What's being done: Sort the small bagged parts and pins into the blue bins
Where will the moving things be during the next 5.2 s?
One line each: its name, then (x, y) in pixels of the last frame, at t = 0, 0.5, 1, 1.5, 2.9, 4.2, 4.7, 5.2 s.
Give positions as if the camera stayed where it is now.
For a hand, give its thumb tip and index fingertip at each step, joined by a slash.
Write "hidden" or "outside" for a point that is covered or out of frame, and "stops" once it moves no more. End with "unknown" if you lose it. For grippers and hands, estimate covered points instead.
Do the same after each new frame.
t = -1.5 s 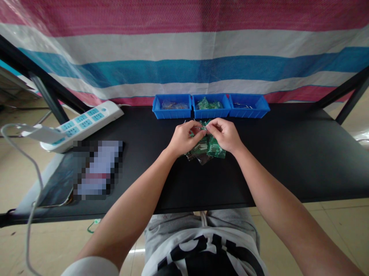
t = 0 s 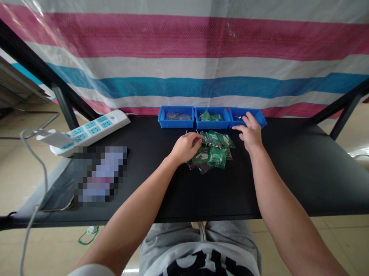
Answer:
small bag of green parts: hidden (215, 139) (215, 139) (200, 145) (203, 135) (212, 128) (221, 103) (216, 115)
left hand: (200, 141)/(202, 140) (192, 138)/(197, 137) (187, 142)/(196, 138) (192, 146)/(196, 142) (197, 130)/(196, 127) (196, 136)/(197, 127) (195, 140)/(199, 134) (196, 141)/(199, 134)

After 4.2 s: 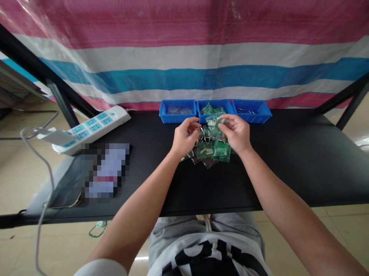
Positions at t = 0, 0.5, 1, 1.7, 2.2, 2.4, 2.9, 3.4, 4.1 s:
small bag of green parts: (215, 121) (224, 95) (219, 108) (211, 109) (211, 109) (211, 109) (211, 109) (211, 109) hidden
small bag of green parts: (204, 150) (204, 150) (204, 150) (204, 150) (204, 150) (204, 150) (204, 146) (203, 134) (205, 130)
left hand: (199, 130)/(200, 121) (198, 134)/(202, 128) (199, 135)/(202, 128) (200, 136)/(203, 130) (197, 135)/(201, 128) (190, 133)/(198, 126) (208, 150)/(204, 142) (203, 138)/(204, 128) (194, 123)/(198, 122)
right hand: (218, 123)/(221, 117) (215, 101)/(222, 87) (211, 115)/(216, 104) (211, 120)/(217, 103) (214, 123)/(212, 120) (214, 131)/(210, 131) (215, 134)/(212, 134) (210, 136)/(209, 134) (213, 132)/(209, 133)

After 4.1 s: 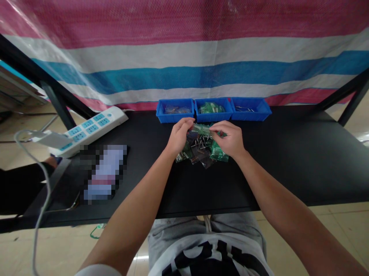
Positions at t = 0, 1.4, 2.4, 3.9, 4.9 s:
small bag of green parts: (202, 130) (209, 123) (215, 109) (214, 108) hidden
small bag of green parts: (219, 153) (219, 153) (219, 153) (219, 153) (210, 136)
left hand: (192, 123)/(196, 122) (192, 124)/(192, 120) (195, 135)/(198, 136) (187, 134)/(193, 128) (210, 137)/(206, 129)
right hand: (211, 131)/(207, 133) (216, 125)/(213, 124) (217, 106)/(216, 108) (219, 132)/(219, 134) (213, 131)/(215, 132)

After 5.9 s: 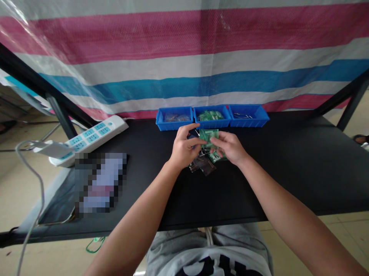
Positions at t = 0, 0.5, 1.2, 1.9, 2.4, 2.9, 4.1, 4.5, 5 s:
small bag of green parts: (209, 138) (210, 141) (208, 138) (214, 115) (212, 115) (212, 115) hidden hidden hidden
small bag of green parts: hidden hidden hidden (215, 142) (215, 142) (217, 139) (206, 143) (204, 140) (200, 130)
left hand: (197, 141)/(204, 143) (204, 145)/(208, 140) (193, 144)/(205, 146) (194, 141)/(201, 140) (196, 143)/(202, 139) (197, 144)/(202, 141) (198, 143)/(207, 134) (200, 145)/(206, 134) (194, 135)/(196, 129)
right hand: (211, 137)/(211, 140) (209, 143)/(208, 137) (213, 139)/(214, 135) (220, 114)/(218, 110) (219, 129)/(217, 125) (215, 140)/(214, 131) (207, 138)/(206, 141) (207, 140)/(207, 137) (214, 137)/(210, 137)

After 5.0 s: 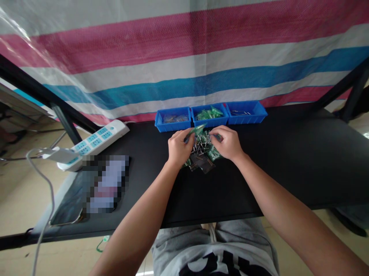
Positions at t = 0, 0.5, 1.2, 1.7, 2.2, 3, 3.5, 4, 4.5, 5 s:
small bag of green parts: (197, 130) (200, 107) (205, 111) (202, 114) (202, 114) (202, 114) (202, 114) hidden hidden hidden
clear bag of small parts: hidden hidden hidden hidden (213, 138) (213, 139) (213, 138) (204, 132) (203, 132) (196, 122)
left hand: (192, 135)/(193, 130) (195, 112)/(198, 109) (209, 121)/(206, 113) (187, 130)/(188, 127) (181, 131)/(185, 129) (195, 142)/(199, 139) (189, 139)/(195, 135) (201, 137)/(197, 126) (202, 137)/(201, 132) (193, 133)/(195, 123)
right hand: (212, 136)/(208, 137) (211, 139)/(208, 141) (210, 141)/(207, 143) (212, 139)/(209, 141) (211, 130)/(209, 131) (207, 143)/(207, 137) (212, 142)/(212, 139) (207, 130)/(211, 131) (203, 135)/(206, 134) (205, 133)/(207, 127)

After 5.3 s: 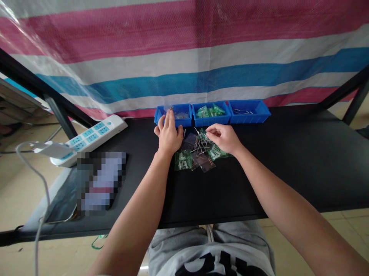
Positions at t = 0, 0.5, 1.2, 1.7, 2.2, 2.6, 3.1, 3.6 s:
clear bag of small parts: (190, 140) (190, 140) (191, 137) (192, 136) (193, 135) (193, 137) (203, 130) (207, 132)
left hand: (180, 128)/(173, 111) (182, 131)/(170, 114) (193, 136)/(191, 132) (194, 138)/(191, 135) (196, 138)/(192, 134) (192, 136)/(194, 136) (203, 134)/(199, 118) (200, 132)/(202, 134)
right hand: (206, 135)/(206, 134) (208, 135)/(206, 137) (208, 135)/(208, 138) (208, 136)/(207, 138) (208, 136)/(207, 139) (207, 137)/(207, 139) (206, 130)/(206, 132) (212, 133)/(208, 126)

